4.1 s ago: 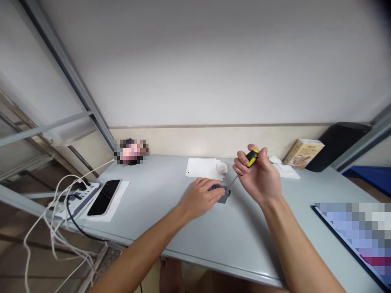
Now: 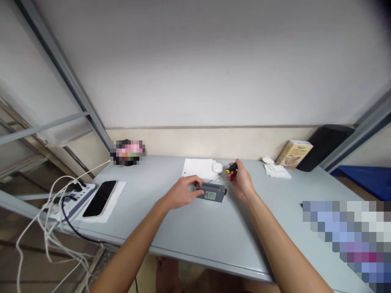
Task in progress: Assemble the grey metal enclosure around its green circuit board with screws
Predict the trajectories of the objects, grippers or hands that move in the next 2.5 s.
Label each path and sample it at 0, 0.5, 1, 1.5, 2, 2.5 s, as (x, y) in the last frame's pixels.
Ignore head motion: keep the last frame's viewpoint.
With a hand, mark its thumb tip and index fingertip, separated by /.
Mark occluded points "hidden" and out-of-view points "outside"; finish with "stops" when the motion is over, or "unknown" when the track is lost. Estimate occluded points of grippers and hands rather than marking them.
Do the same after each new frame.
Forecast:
left hand: (202, 192)/(200, 189) (203, 191)/(199, 187) (203, 189)/(199, 187) (203, 190)/(197, 188) (201, 182)/(197, 183) (199, 183)/(199, 185)

